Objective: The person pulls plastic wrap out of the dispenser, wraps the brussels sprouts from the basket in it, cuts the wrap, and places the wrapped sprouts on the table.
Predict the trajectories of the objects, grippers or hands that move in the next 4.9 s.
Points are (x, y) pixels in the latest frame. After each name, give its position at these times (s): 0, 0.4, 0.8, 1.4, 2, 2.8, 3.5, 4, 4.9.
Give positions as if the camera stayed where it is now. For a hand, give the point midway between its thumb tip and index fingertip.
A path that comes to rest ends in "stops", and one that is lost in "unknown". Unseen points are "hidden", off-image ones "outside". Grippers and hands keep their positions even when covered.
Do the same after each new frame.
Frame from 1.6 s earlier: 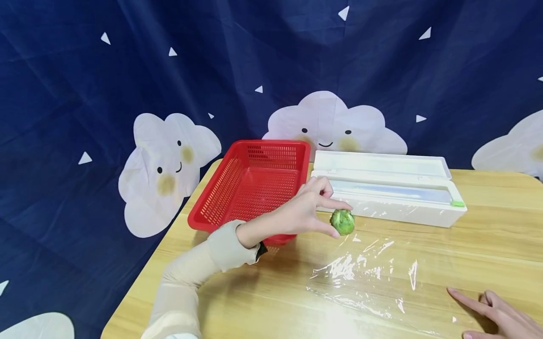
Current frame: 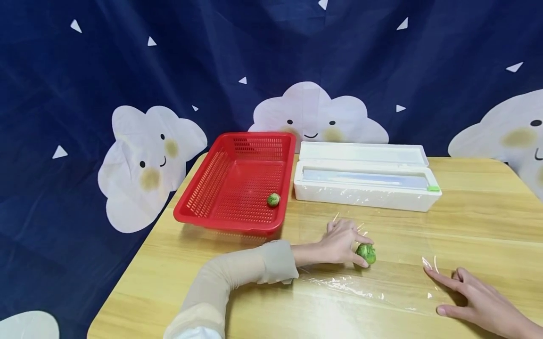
clear plastic wrap sheet: (365, 264) (365, 264) (365, 264) (365, 264) (365, 264) (365, 264) (369, 261) (368, 260) (370, 249)
left hand: (371, 258) (374, 260) (370, 259) (368, 256) (357, 252) (297, 278) (295, 283) (296, 279) (305, 248)
right hand: (431, 289) (431, 289) (431, 289) (431, 290) (432, 290) (438, 289) (438, 311) (437, 310) (443, 282)

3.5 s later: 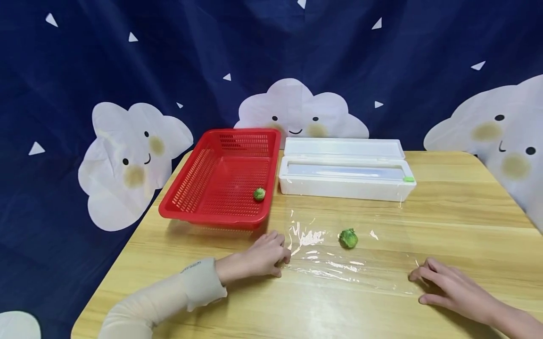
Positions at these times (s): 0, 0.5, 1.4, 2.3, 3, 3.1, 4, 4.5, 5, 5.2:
clear plastic wrap sheet: (350, 249) (350, 248) (351, 238) (351, 235) stops
left hand: (282, 273) (283, 270) (290, 240) (294, 224) (288, 224) (287, 222) (337, 238) (347, 240) stops
right hand: (413, 292) (412, 291) (417, 265) (414, 246) (408, 243) (409, 244) (395, 230) (359, 242) (352, 242) (351, 241)

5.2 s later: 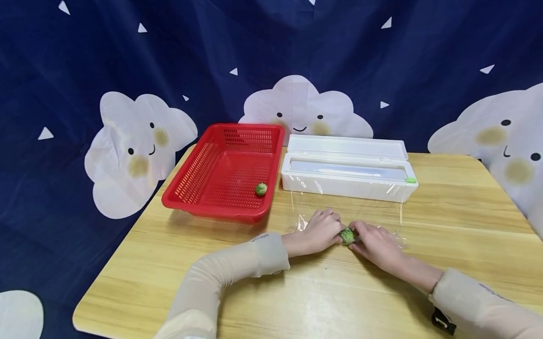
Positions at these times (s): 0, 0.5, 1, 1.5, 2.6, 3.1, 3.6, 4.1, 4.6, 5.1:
large green brussels sprout: (348, 236) (349, 228) (348, 223) (349, 222) (347, 212) stops
clear plastic wrap sheet: (348, 231) (349, 224) (348, 218) (351, 216) (349, 207) (347, 206) (348, 205) (350, 207) stops
left hand: (344, 237) (344, 228) (343, 222) (347, 224) (347, 207) (343, 207) (344, 207) (341, 211) stops
right hand: (350, 239) (349, 231) (349, 224) (349, 221) (350, 212) (349, 207) (349, 205) (356, 209) (366, 211) (381, 214)

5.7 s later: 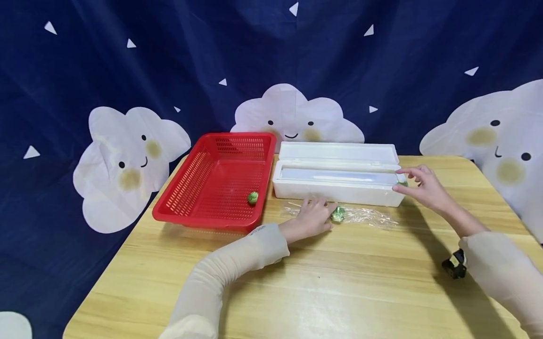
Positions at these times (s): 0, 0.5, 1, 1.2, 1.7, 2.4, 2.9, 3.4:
left hand: (336, 217) (351, 207) (387, 187) (400, 182) (401, 183) (400, 185) (398, 186) (393, 185)

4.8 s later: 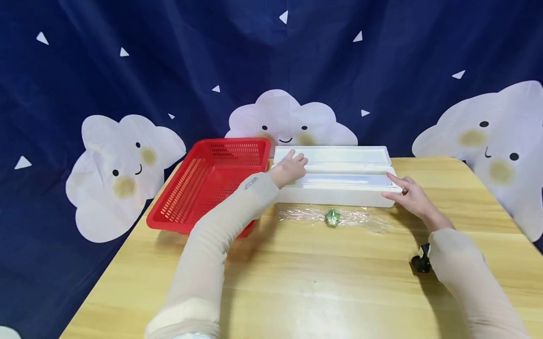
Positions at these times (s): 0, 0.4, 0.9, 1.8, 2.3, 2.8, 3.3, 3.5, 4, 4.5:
left hand: (293, 174) (277, 174) (271, 183) (280, 181) (279, 189) (301, 210) (305, 226) (301, 227) (309, 225) (325, 212)
right hand: (387, 182) (388, 182) (388, 183) (387, 183) (388, 182) (387, 182) (387, 183) (387, 182) (395, 178) (354, 200)

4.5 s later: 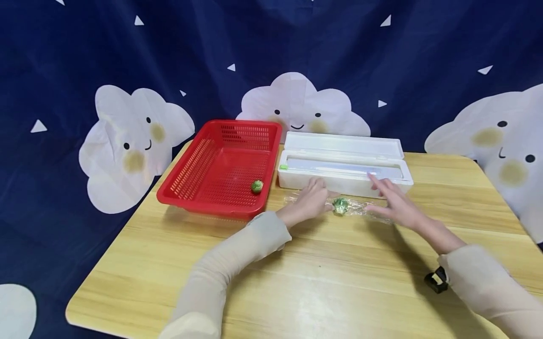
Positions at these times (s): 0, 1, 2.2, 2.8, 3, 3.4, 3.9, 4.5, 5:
large green brussels sprout: (340, 206) (340, 205) (340, 200) (342, 202) (344, 204) (343, 208) (341, 214) (337, 218) (338, 218)
left hand: (336, 202) (336, 206) (338, 203) (339, 204) (340, 204) (339, 208) (338, 212) (336, 215) (332, 213)
right hand: (367, 191) (341, 208) (339, 202) (342, 204) (343, 205) (342, 212) stops

